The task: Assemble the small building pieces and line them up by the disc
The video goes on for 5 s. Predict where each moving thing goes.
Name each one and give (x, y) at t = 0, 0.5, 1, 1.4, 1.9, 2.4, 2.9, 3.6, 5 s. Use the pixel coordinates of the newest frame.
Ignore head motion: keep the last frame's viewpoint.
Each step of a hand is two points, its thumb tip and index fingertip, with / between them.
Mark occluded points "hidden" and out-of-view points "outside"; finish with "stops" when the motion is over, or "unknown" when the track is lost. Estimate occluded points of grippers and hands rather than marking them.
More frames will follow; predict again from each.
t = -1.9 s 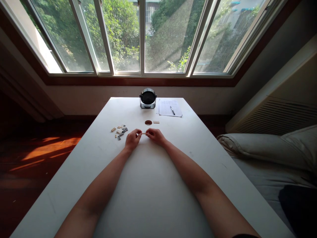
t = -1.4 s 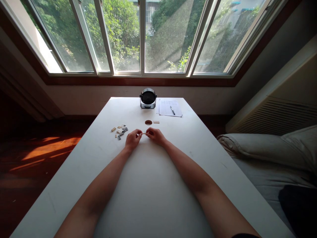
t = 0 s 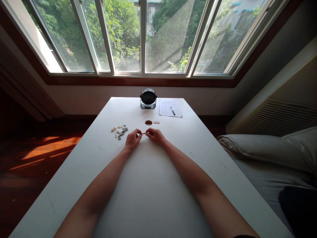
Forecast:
thin tan building strip: (144, 134) (144, 134) (144, 134) (146, 131) (157, 128) (159, 126) (158, 126) (157, 124) (157, 123)
right hand: (147, 134)/(146, 134) (147, 135)/(147, 134) (147, 134)/(146, 133) (150, 132)/(149, 132) (160, 128)/(160, 128) (163, 127)/(161, 125) (159, 128)/(158, 127) (156, 129)/(157, 126) (154, 130)/(154, 127)

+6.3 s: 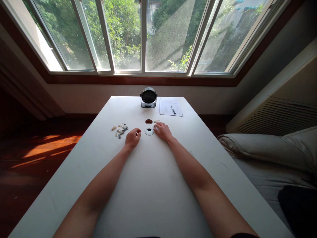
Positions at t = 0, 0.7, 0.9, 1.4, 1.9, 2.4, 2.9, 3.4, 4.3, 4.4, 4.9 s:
tan building brick: (114, 128) (114, 128) (114, 128) (115, 128) (116, 129) (125, 127) (144, 132) stops
left hand: (140, 133)/(141, 133) (112, 129)/(109, 127) (113, 130)/(112, 128) (114, 130)/(113, 129) (116, 130)/(116, 130) (126, 127)/(125, 123) (143, 134)/(144, 131) stops
right hand: (155, 129)/(154, 126) (155, 130)/(155, 127) (155, 130)/(155, 127) (155, 130)/(155, 127) (155, 130)/(155, 127) (154, 129)/(152, 128) (147, 130)/(146, 132) (145, 133)/(146, 133) stops

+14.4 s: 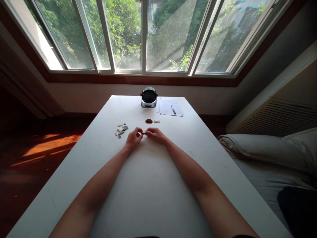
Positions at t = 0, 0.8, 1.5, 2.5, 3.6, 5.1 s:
tan building brick: (144, 134) (144, 133) (144, 133) (144, 133) (145, 132) (167, 122)
right hand: (147, 132)/(146, 135) (146, 134)/(145, 133) (146, 134)/(146, 134) (146, 135)/(145, 132) (146, 134)/(146, 132) (167, 125)/(167, 122)

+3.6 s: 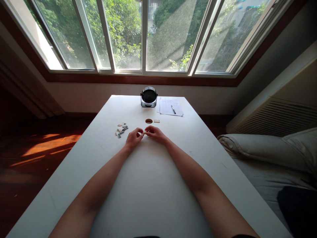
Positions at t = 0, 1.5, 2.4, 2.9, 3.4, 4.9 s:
tan building brick: (145, 132) (166, 122) (165, 121) stops
left hand: (144, 135)/(143, 133) (143, 134)/(143, 133) (143, 134)/(144, 133) (142, 135)/(143, 134) (142, 135)/(144, 134) (116, 130)/(118, 123)
right hand: (146, 133)/(146, 132) (167, 125)/(167, 122) (167, 124)/(165, 120) (162, 125)/(163, 120) (162, 125)/(164, 120) (159, 125)/(158, 122)

